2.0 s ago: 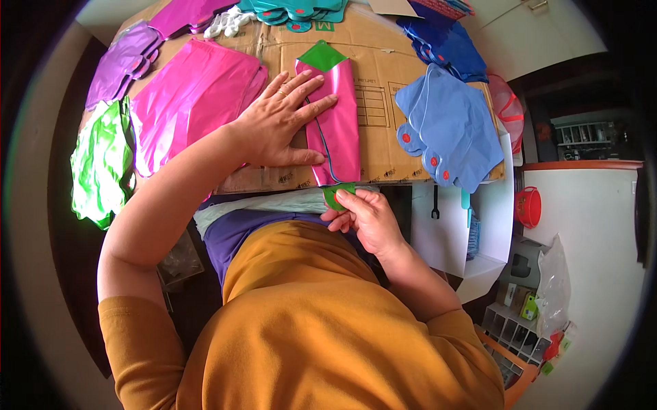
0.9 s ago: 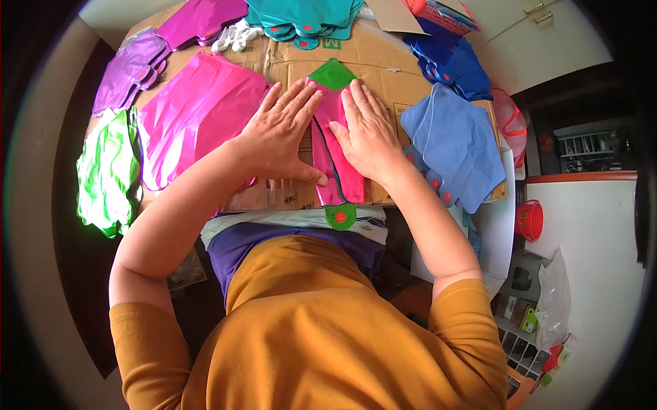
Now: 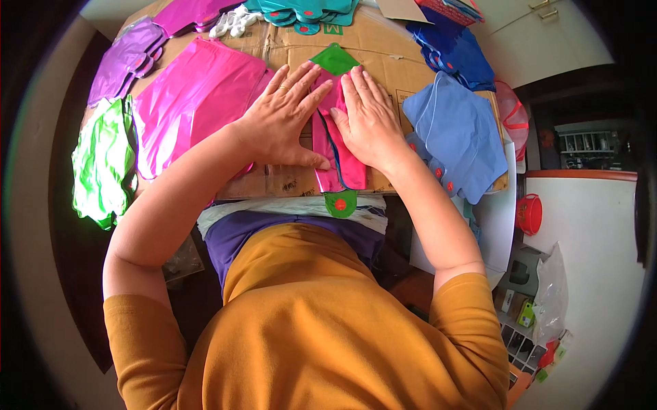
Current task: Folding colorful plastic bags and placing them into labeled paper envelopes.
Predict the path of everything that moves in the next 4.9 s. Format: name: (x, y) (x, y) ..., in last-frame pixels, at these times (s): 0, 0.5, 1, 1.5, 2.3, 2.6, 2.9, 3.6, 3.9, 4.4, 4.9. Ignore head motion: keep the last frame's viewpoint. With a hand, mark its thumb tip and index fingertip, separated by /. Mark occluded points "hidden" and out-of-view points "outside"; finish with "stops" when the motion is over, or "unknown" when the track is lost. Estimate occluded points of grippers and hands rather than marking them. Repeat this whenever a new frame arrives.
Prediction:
left hand: (324, 163)/(331, 79) (325, 166)/(339, 93) (321, 164)/(338, 94) (322, 150)/(337, 94) (326, 154)/(337, 91) (323, 154)/(333, 93) (318, 152)/(330, 73) (321, 157)/(338, 100) (320, 168)/(333, 100) (317, 177)/(333, 99) (325, 161)/(320, 64)
right hand: (333, 109)/(349, 74) (334, 116)/(349, 76) (331, 203)/(341, 148) (381, 119)/(378, 114) (361, 109)/(379, 106) (321, 141)/(343, 95) (321, 143)/(340, 98) (348, 104)/(360, 74) (339, 152)/(352, 103) (381, 98)/(376, 106) (352, 108)/(350, 111)

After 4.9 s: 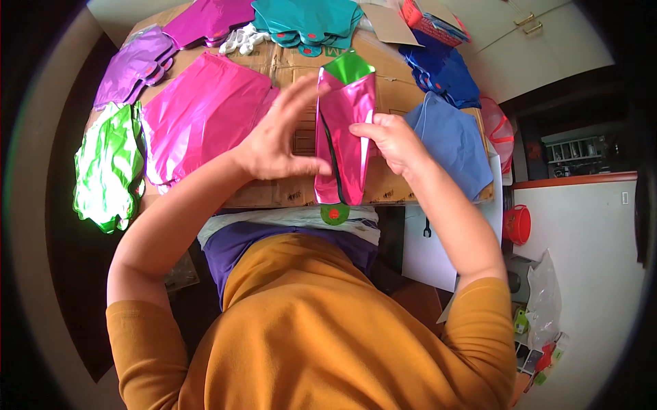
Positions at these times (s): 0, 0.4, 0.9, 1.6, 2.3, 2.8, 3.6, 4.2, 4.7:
pink and green foil bag bundle: (345, 133) (353, 145) (354, 161) (330, 215) (327, 173) (321, 182) (328, 203) (329, 220) (349, 174)
left hand: (328, 172)/(326, 86) (344, 147)/(347, 149) (337, 165)/(345, 166) (309, 169)/(327, 175) (306, 190)/(316, 175) (311, 193)/(314, 188) (306, 182)/(311, 191) (296, 180)/(310, 188) (311, 178)/(319, 165)
right hand: (351, 126)/(348, 129) (366, 143)/(356, 146) (369, 175)/(357, 169) (378, 187)/(367, 157) (331, 206)/(326, 202) (332, 208)/(321, 197) (356, 193)/(352, 209) (374, 217)/(363, 176) (344, 193)/(340, 187)

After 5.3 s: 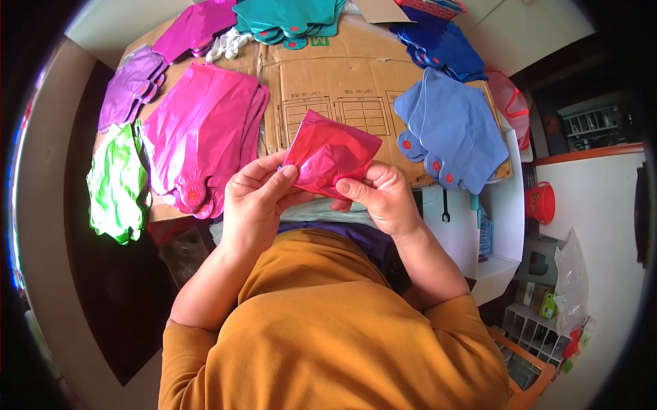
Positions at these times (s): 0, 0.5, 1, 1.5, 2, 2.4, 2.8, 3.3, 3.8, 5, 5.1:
pink and green foil bag bundle: (331, 156) (325, 157) (310, 194) (323, 190) (307, 202) (325, 186) (330, 174) (326, 156) (334, 151) (466, 99) (467, 100)
left hand: (289, 166)/(297, 151) (303, 179)/(306, 170) (310, 205)/(311, 202) (308, 205)/(309, 202) (306, 202)/(315, 201) (301, 201)/(311, 196) (296, 189)/(308, 185) (290, 172)/(303, 169) (293, 165)/(306, 149) (381, 21)/(375, 19) (382, 22)/(376, 21)
right hand: (341, 181)/(331, 179) (334, 173)/(327, 172) (318, 214)/(298, 170) (340, 188)/(325, 132) (318, 218)/(292, 177) (358, 197)/(353, 192) (343, 199)/(337, 198) (337, 194)/(329, 193) (328, 179)/(321, 170) (462, 115)/(463, 113) (463, 116)/(464, 114)

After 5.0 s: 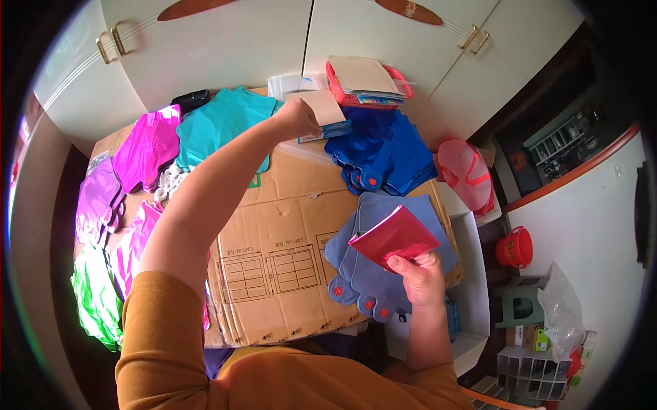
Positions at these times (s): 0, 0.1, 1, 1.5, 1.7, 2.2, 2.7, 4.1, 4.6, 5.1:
pink and green foil bag bundle: (394, 238) (396, 239) (280, 317) (275, 340) (270, 336) (264, 336) hidden (260, 330) (266, 342) (267, 348)
cardboard backing card with blue barcode flap: (319, 109) (321, 112) (261, 328) (267, 316) (268, 318) (266, 317) (264, 318) (260, 320) (265, 333) (265, 335)
small white ribbon coil: hidden hidden hidden hidden hidden hidden hidden (231, 296) (265, 325) (272, 334)
left hand: (318, 133)/(312, 130) (318, 135)/(312, 133) (254, 369)/(235, 363) (272, 357)/(275, 352) (266, 346)/(272, 348) (257, 341)/(266, 338) (246, 339)/(260, 339) (253, 349)/(261, 346) (254, 357)/(264, 353) (257, 359)/(267, 355)
right hand: (389, 258)/(391, 255) (390, 259)/(391, 255) (287, 333)/(288, 328) (279, 357)/(283, 355) (278, 361)/(287, 353) (272, 354)/(232, 331) (270, 351)/(231, 331) (224, 292)/(223, 286) (264, 321)/(265, 318) (271, 336)/(268, 332)

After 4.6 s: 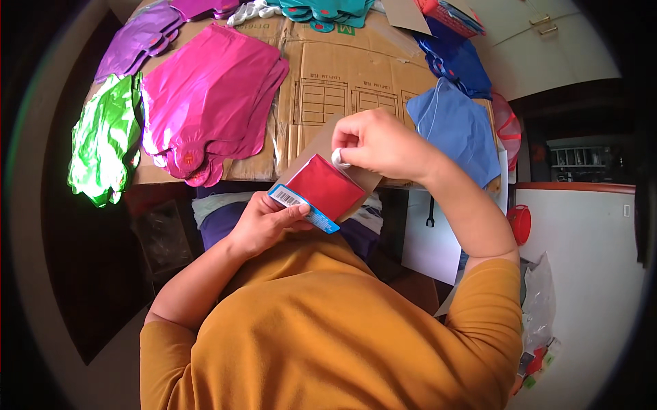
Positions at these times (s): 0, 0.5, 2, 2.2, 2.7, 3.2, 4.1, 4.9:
pink and green foil bag bundle: (324, 188) (324, 196) (312, 171) (312, 172) (308, 177) (296, 125) (298, 114) (239, 162)
cardboard backing card with blue barcode flap: (328, 174) (324, 181) (315, 158) (315, 158) (316, 162) (308, 106) (310, 91) (251, 129)
small white ribbon coil: (340, 158) (338, 175) hidden hidden hidden hidden hidden hidden
clear plastic sleeve: hidden hidden outside outside outside outside outside (332, 82)
left hand: (305, 204)/(315, 205) (305, 211)/(316, 210) (301, 196)/(306, 196) (300, 194)/(307, 190) (298, 195)/(304, 197) (285, 145)/(293, 151) (285, 130)/(295, 135) (232, 191)/(240, 184)
right hand: (341, 151)/(341, 150) (337, 177)/(333, 173) (319, 172)/(320, 166) (318, 168)/(318, 157) (319, 139)/(330, 124) (428, 36)/(428, 38) outside (328, 91)/(338, 91)

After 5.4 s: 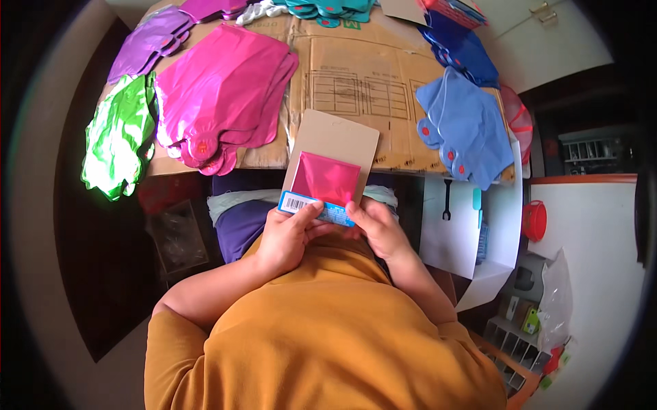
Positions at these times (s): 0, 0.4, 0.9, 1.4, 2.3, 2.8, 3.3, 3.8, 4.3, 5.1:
pink and green foil bag bundle: (325, 180) (324, 179) (330, 182) (328, 182) (325, 172) (326, 171) (311, 173) (340, 97) (345, 106) (338, 146)
cardboard backing card with blue barcode flap: (330, 166) (329, 165) (334, 167) (334, 167) (328, 159) (329, 157) (329, 156) (336, 122) (329, 106) (329, 106)
left hand: (314, 202)/(322, 199) (312, 200)/(320, 198) (317, 201)/(324, 200) (316, 198)/(321, 201) (311, 191)/(318, 195) (311, 191)/(316, 194) (311, 187)/(319, 189) (327, 119)/(334, 121) (279, 136)/(268, 139) (294, 166)/(317, 145)
right hand: (350, 203)/(335, 202) (341, 186)/(328, 184) (349, 165)/(339, 162) (346, 168)/(337, 165) (335, 203)/(330, 199) (372, 171)/(377, 163) (324, 186)/(302, 149) (357, 98)/(358, 83) (367, 105)/(370, 95) (366, 153)/(355, 139)

